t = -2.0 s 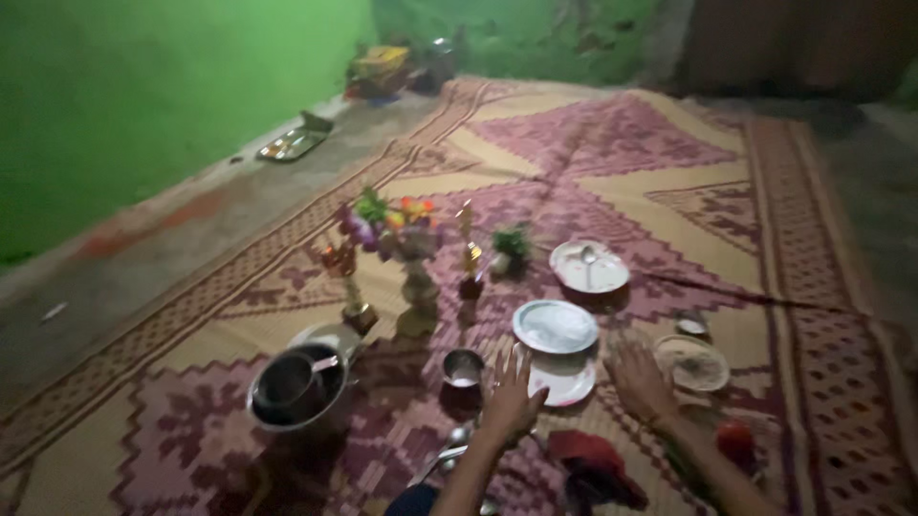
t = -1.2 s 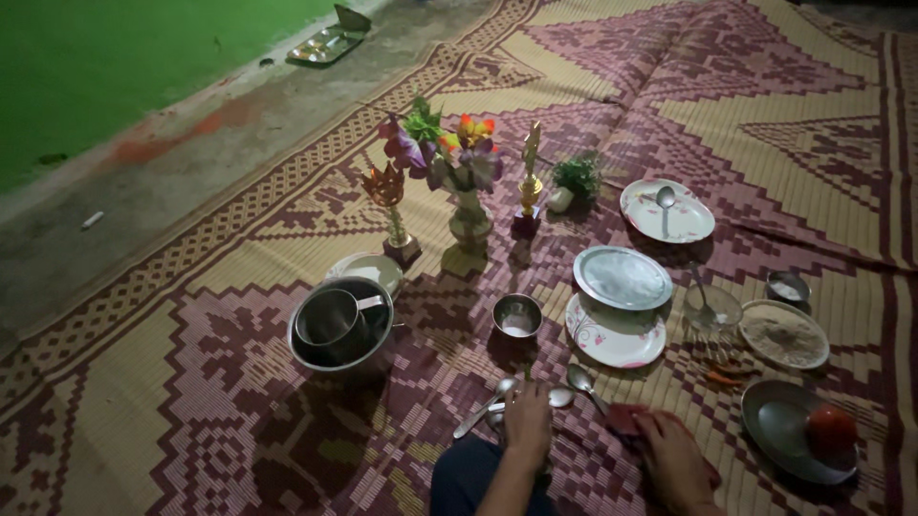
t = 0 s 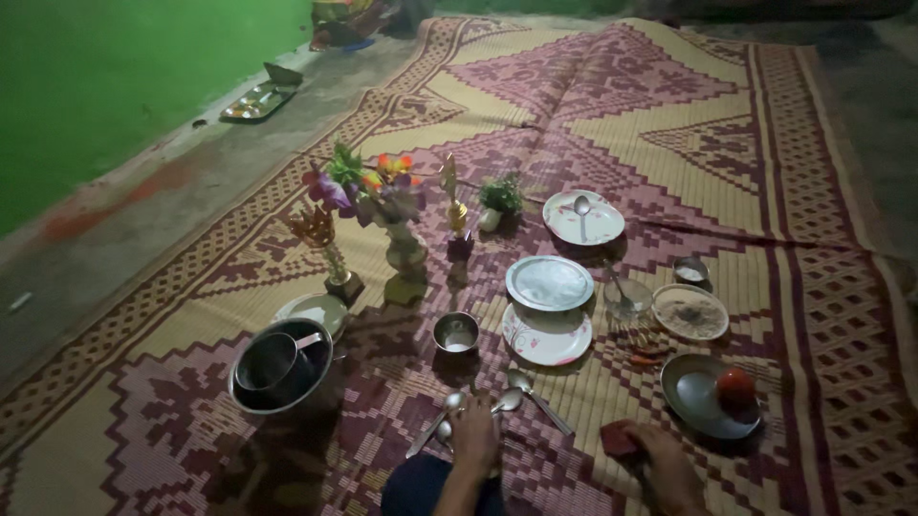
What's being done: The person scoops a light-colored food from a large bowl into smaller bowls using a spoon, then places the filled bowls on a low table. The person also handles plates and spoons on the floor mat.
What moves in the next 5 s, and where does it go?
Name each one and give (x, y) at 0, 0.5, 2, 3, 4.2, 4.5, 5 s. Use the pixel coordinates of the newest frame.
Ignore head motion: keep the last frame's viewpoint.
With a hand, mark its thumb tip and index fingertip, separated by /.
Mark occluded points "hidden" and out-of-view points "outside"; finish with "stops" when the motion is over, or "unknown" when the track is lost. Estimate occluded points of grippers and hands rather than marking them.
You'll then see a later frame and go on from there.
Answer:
white bowl of beige powder: (690, 312) (690, 312) (690, 312) (695, 308) (602, 352) (589, 364) (556, 369)
red cloth: (628, 444) (630, 446) (669, 441) stops
left hand: (496, 416)/(492, 398) (525, 423)/(524, 407) (619, 400)/(612, 371) (595, 412)/(594, 380) (574, 369)/(577, 361) (566, 387)/(566, 371) (540, 391)/(536, 380)
right hand: (632, 458)/(627, 425) (633, 455)/(629, 424) (687, 334)/(700, 340) (707, 322)/(714, 329) (644, 373)/(647, 366) (635, 379)/(636, 369) (634, 359)/(627, 357)

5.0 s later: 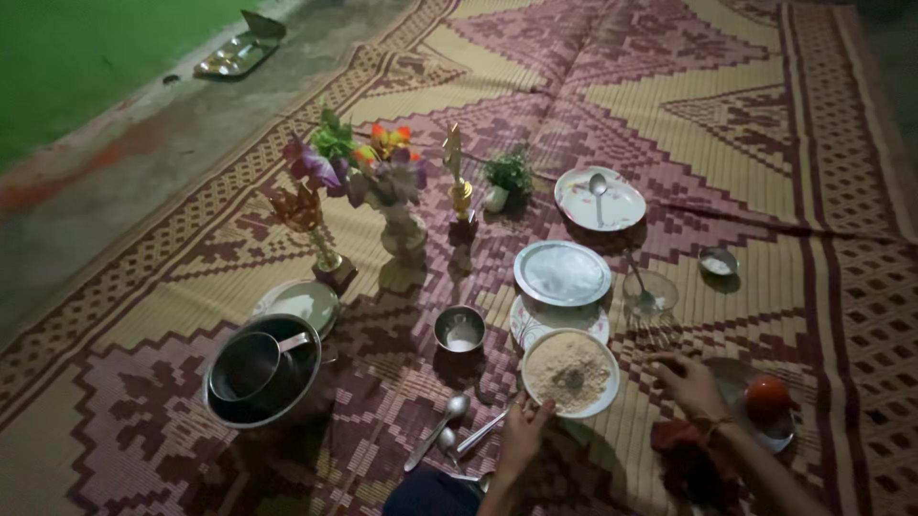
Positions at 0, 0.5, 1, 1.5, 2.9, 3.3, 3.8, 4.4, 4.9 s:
white bowl of beige powder: (569, 373) (556, 363) (571, 338) (707, 275) outside outside outside outside outside
left hand: (552, 398)/(546, 384) (545, 392)/(542, 386) (550, 363)/(539, 348) (650, 295)/(641, 281) outside outside outside outside outside
right hand: (656, 363)/(648, 358) (635, 383)/(634, 375) (653, 349)/(652, 337) outside unknown

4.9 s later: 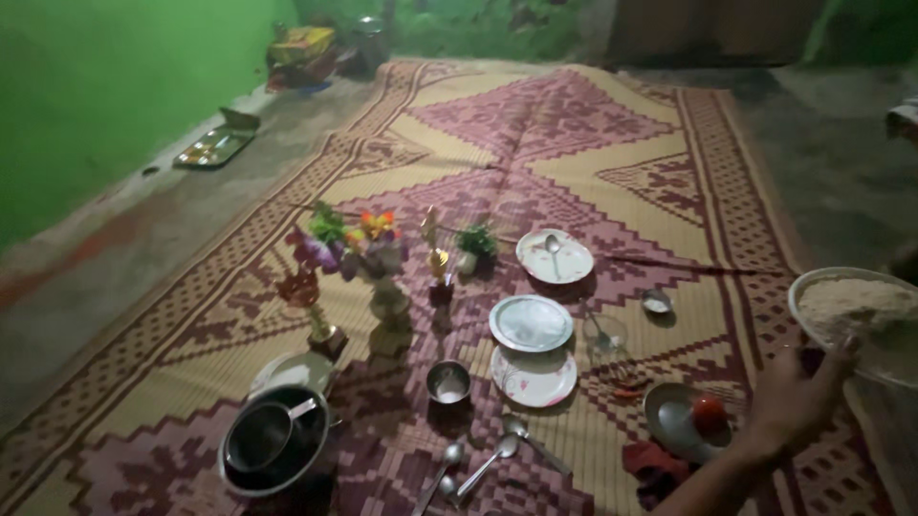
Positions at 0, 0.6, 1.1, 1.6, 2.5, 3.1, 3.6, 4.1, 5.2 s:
white bowl of beige powder: (865, 322) (710, 344) (684, 353) (659, 366) (672, 355) (672, 355) (672, 355) (672, 355) (652, 359)
steel serving spoon: (554, 254) (554, 254) (554, 254) (554, 254) (554, 254) (554, 254) (557, 279) (611, 294) (751, 366)
white floral plate: (555, 257) (555, 257) (555, 257) (555, 257) (555, 257) (555, 257) (560, 271) (541, 293) (541, 293)
left hand: (846, 341)/(845, 356) (651, 368)/(641, 359) (629, 411)/(602, 368) (621, 380)/(599, 349) (620, 384)/(594, 351) (607, 383)/(581, 341) (605, 370)/(578, 339) (618, 368)/(589, 343) (638, 366)/(623, 362)
right hand: (862, 334)/(855, 333) (770, 362)/(774, 359) (714, 359)/(711, 361) (698, 363)/(702, 360) (580, 293)/(578, 280) (549, 287)/(556, 281) (573, 291)/(574, 290) (643, 290)/(646, 285) (768, 363)/(753, 368)

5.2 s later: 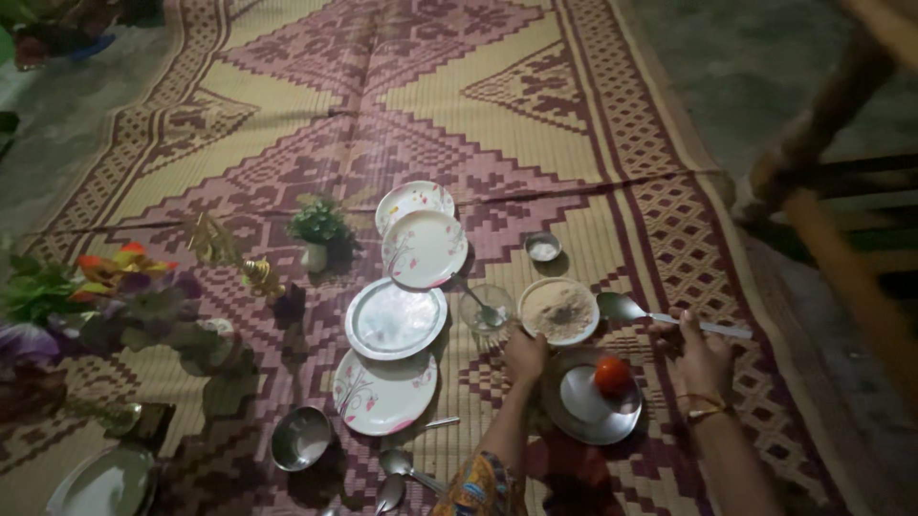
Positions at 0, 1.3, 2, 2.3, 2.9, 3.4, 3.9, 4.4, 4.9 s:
white bowl of beige powder: (558, 311) (746, 308) hidden hidden hidden hidden hidden hidden hidden
left hand: (540, 330)/(524, 327) (640, 336)/(658, 346) unknown

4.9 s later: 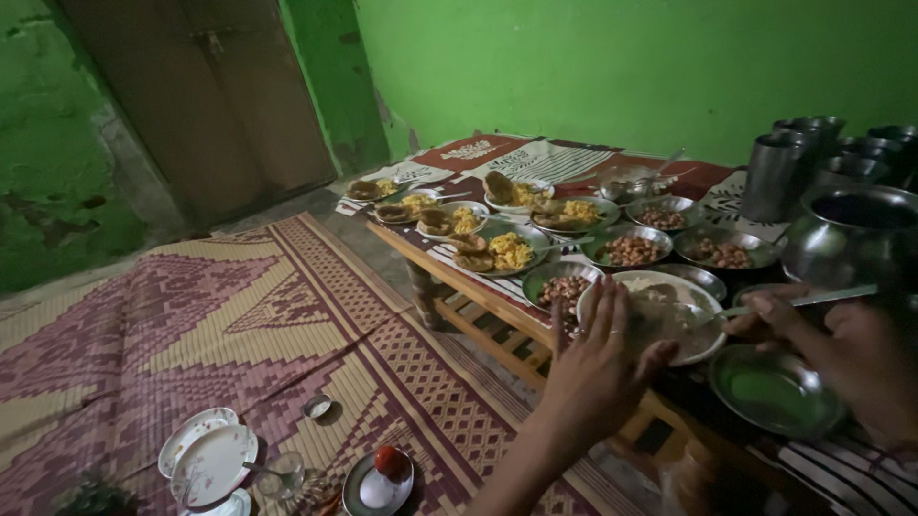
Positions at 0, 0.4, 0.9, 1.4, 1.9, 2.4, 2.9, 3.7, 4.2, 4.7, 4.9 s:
steel serving spoon: (760, 307) (775, 302) (797, 305) outside (913, 408) (875, 335) (782, 306) (778, 318) (784, 307) (910, 378) (913, 402)
left hand: (667, 344)/(617, 283) (659, 352)/(602, 287) (674, 376)/(616, 296) (726, 405)/(662, 315) (709, 431)/(636, 341) (690, 402)/(625, 318) (681, 396)/(624, 311) (685, 396)/(625, 312) (696, 404)/(629, 313) (705, 415)/(651, 321) (702, 413)/(635, 323)
right hand: (760, 298)/(751, 310) (794, 294)/(763, 301) (826, 300)/(799, 311) outside outside/(902, 408) (885, 349)/(865, 332) (768, 316)/(768, 296) (782, 310)/(766, 314) (820, 301)/(800, 311) outside outside/(912, 392)

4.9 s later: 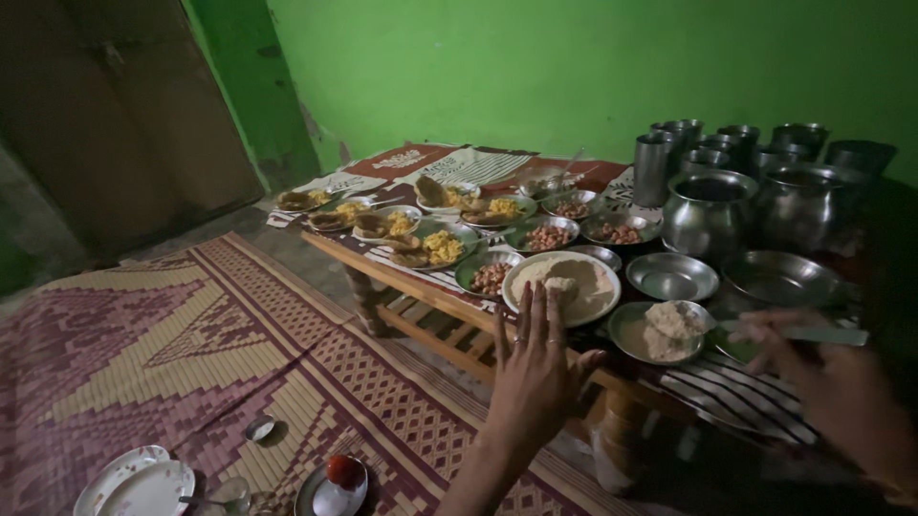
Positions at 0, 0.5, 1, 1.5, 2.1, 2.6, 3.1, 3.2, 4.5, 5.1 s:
steel serving spoon: (746, 327) (737, 324) (642, 240) (634, 249) (628, 273) (629, 265) (679, 243) (693, 242) (635, 232) (590, 246)
left hand: (603, 355)/(548, 290) (596, 354)/(540, 291) (581, 344)/(529, 282) (574, 335)/(525, 279) (574, 333)/(529, 280) (579, 335)/(531, 279) (613, 337)/(571, 276) (620, 338)/(578, 276) (559, 325)/(515, 275) (543, 332)/(504, 285)
right hand: (752, 332)/(746, 321) (746, 346)/(728, 318) (654, 247)/(641, 242) (641, 249)/(633, 246) (636, 262)/(629, 272) (650, 256)/(635, 261) (710, 240)/(691, 246) (725, 238)/(703, 244) (647, 236)/(636, 230) (603, 254)/(587, 248)

